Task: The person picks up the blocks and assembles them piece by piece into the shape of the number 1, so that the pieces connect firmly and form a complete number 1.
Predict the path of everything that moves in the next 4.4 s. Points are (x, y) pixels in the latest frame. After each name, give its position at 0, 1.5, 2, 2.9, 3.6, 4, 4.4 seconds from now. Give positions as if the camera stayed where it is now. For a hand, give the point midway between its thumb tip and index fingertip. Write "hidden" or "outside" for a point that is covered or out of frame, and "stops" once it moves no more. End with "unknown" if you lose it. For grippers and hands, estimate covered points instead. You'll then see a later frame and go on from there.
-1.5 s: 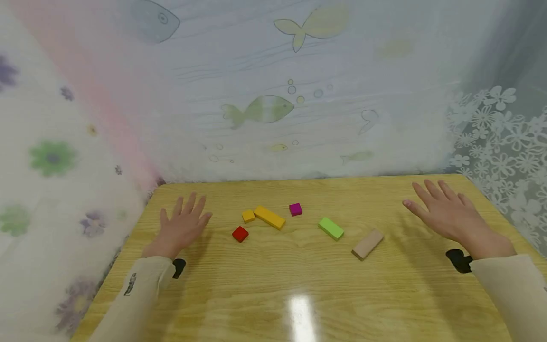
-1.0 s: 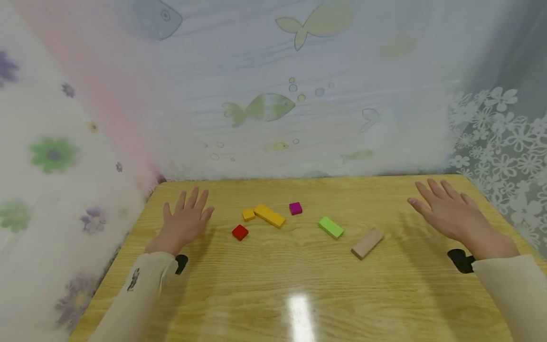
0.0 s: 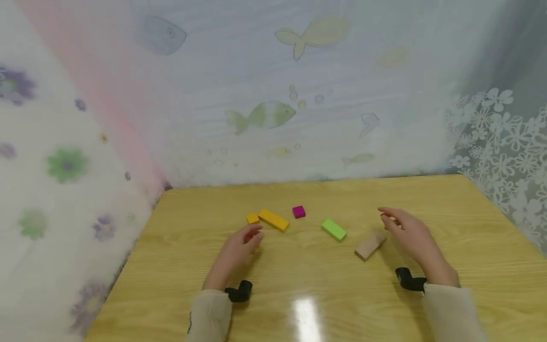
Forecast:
left hand: (260, 230) (283, 222) (284, 219) (285, 229) stops
right hand: (376, 213) (329, 204) (328, 208) (325, 221) stops

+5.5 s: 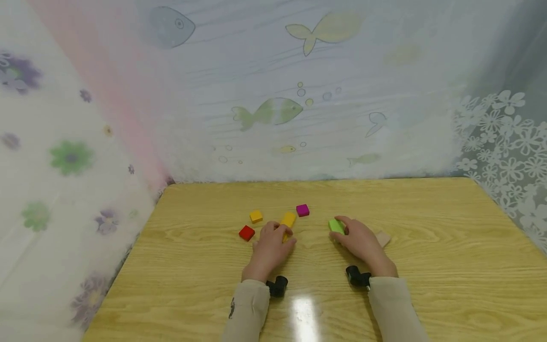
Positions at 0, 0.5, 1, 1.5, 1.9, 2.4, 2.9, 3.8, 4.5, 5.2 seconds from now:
long yellow block: (286, 225) (290, 231) (291, 239) (295, 245) (294, 244) (296, 249) (299, 259) (309, 273) (310, 281) (312, 284)
light green block: (338, 229) (339, 230) (339, 230) (338, 231) (337, 231) (335, 232) (331, 232) (319, 245) (315, 257) (314, 260)
left hand: (292, 237) (285, 235) (285, 241) (286, 246) (281, 244) (284, 249) (288, 258) (295, 273) (295, 278) (298, 280)
right hand: (330, 224) (333, 224) (336, 224) (333, 224) (332, 224) (331, 224) (327, 225) (314, 240) (309, 252) (307, 256)

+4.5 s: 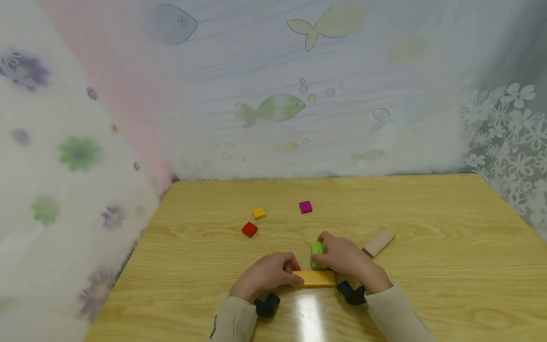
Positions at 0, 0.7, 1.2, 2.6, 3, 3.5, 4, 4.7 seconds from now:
right hand: (312, 250) (311, 254) (310, 254) (310, 258) (311, 258) (311, 258) (315, 252) (340, 235)

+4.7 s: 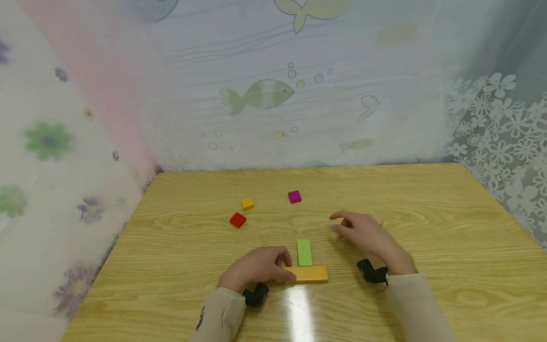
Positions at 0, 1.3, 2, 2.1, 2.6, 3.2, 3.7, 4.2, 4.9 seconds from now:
long natural wood block: (366, 230) (366, 230) (365, 230) (365, 230) (364, 229) (362, 229) (351, 225) (334, 226) (324, 224)
right hand: (328, 224) (372, 210) (365, 212) (363, 213) (360, 216) (359, 216) (348, 213) (329, 216) (319, 213)

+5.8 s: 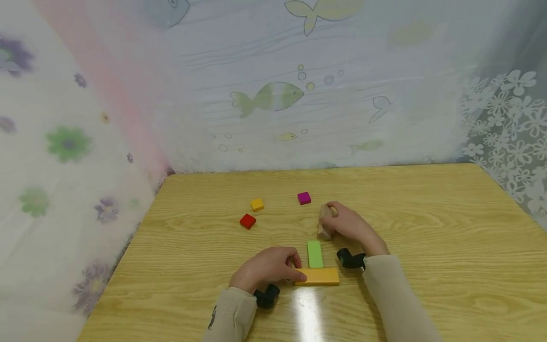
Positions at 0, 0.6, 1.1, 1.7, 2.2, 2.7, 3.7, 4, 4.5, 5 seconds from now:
long natural wood block: (325, 222) (318, 223) (316, 223) stops
right hand: (321, 211) (314, 212) (311, 213) (308, 214) (308, 216) (307, 217) (304, 218) (304, 218) (305, 217) (310, 211)

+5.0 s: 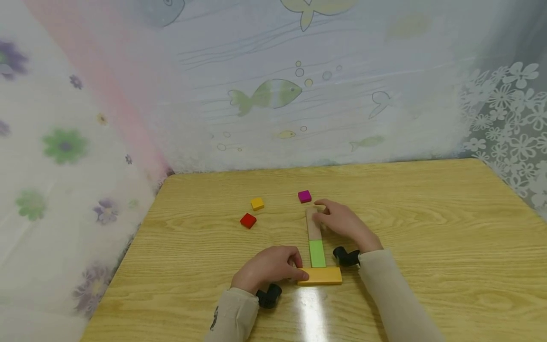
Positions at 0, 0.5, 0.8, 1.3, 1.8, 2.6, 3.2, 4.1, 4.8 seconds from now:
right hand: (311, 209) (312, 201) (310, 195) (306, 193) (302, 193) (304, 195) (308, 195) (313, 198) (313, 202)

